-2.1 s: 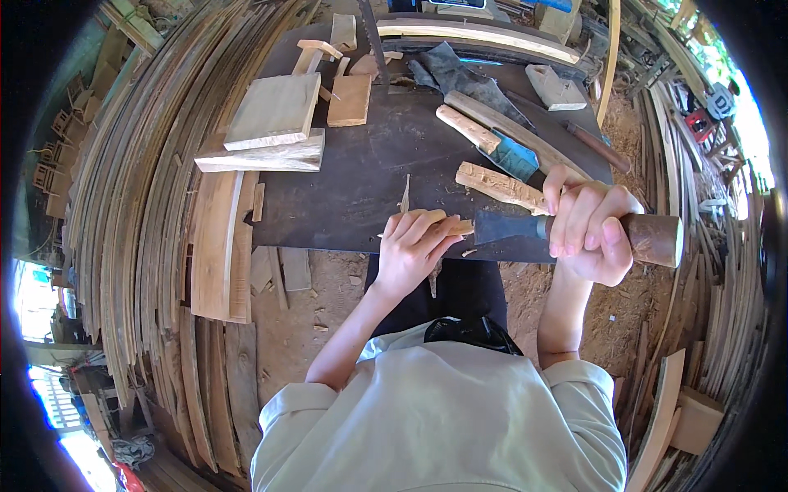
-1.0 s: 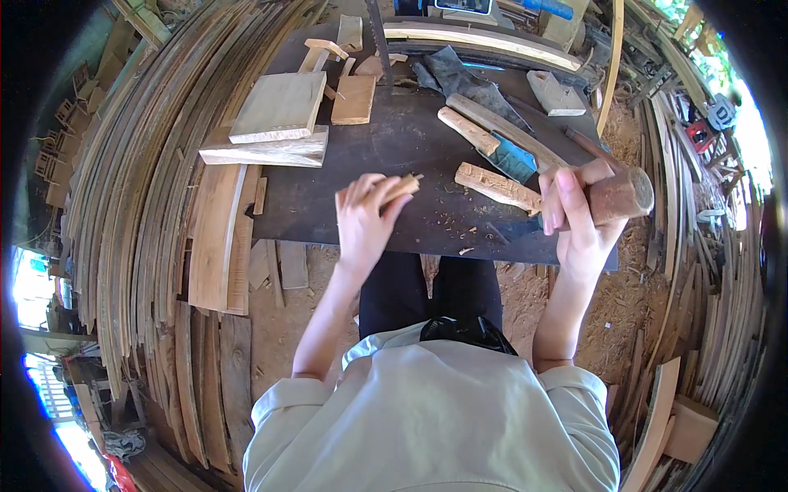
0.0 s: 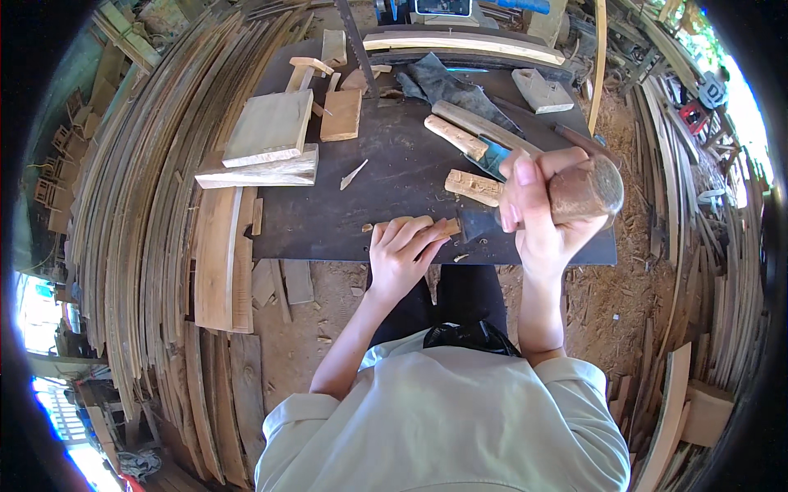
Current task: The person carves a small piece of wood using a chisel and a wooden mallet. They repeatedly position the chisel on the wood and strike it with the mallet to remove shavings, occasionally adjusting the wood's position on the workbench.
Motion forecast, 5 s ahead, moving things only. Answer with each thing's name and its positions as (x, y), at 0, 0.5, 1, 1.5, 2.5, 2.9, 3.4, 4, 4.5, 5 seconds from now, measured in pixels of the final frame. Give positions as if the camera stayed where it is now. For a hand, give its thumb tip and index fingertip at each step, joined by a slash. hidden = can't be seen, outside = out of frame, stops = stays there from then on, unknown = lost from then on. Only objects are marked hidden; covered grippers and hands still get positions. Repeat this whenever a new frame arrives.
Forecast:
wide chisel with wooden handle: (542, 207) (539, 251) (540, 223) (538, 207) (545, 220) (546, 217) (542, 203) (518, 177) (531, 182) (511, 179)
right hand: (508, 165)/(526, 186) (538, 216)/(551, 233) (528, 187)/(541, 205) (501, 168)/(517, 186) (550, 172)/(555, 195) (544, 176)/(559, 192) (542, 159)/(555, 176) (497, 129)/(500, 143) stops

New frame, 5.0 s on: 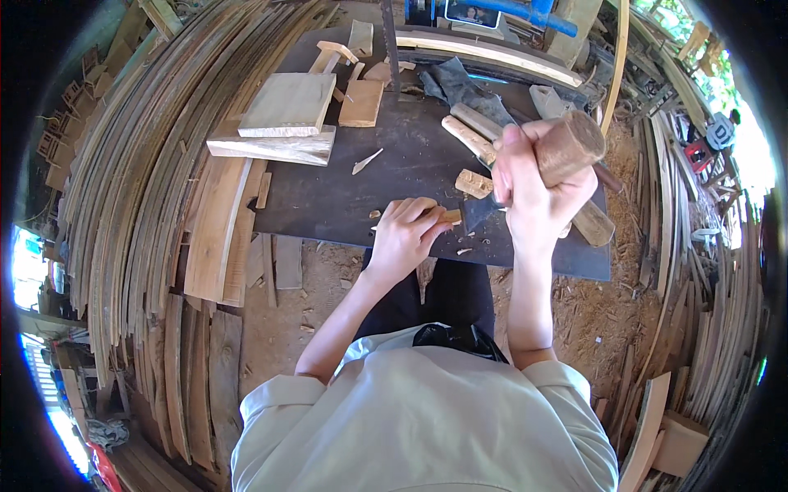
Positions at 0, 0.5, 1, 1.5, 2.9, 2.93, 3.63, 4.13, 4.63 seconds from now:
wide chisel with wooden handle: (529, 178) (531, 186) (552, 195) (535, 188) (517, 183) (525, 182) (579, 278) (598, 315) (592, 314)
small tapered wooden peg: (420, 220) (418, 223) (418, 217) (419, 218) (420, 220) (419, 220) (420, 212) (426, 203) (435, 212)
left hand: (446, 230)/(438, 219) (445, 228)/(437, 217) (447, 225)/(438, 214) (447, 227)/(439, 214) (445, 225)/(438, 213) (444, 226)/(438, 213) (432, 224)/(429, 203) (450, 221)/(450, 193) outside
right hand: (521, 132)/(520, 141) (521, 142)/(518, 151) (533, 141)/(528, 151) (514, 141)/(518, 152) (504, 144)/(503, 147) (511, 143)/(510, 146) (580, 277)/(588, 272) (583, 315)/(594, 306) (596, 320)/(601, 307)

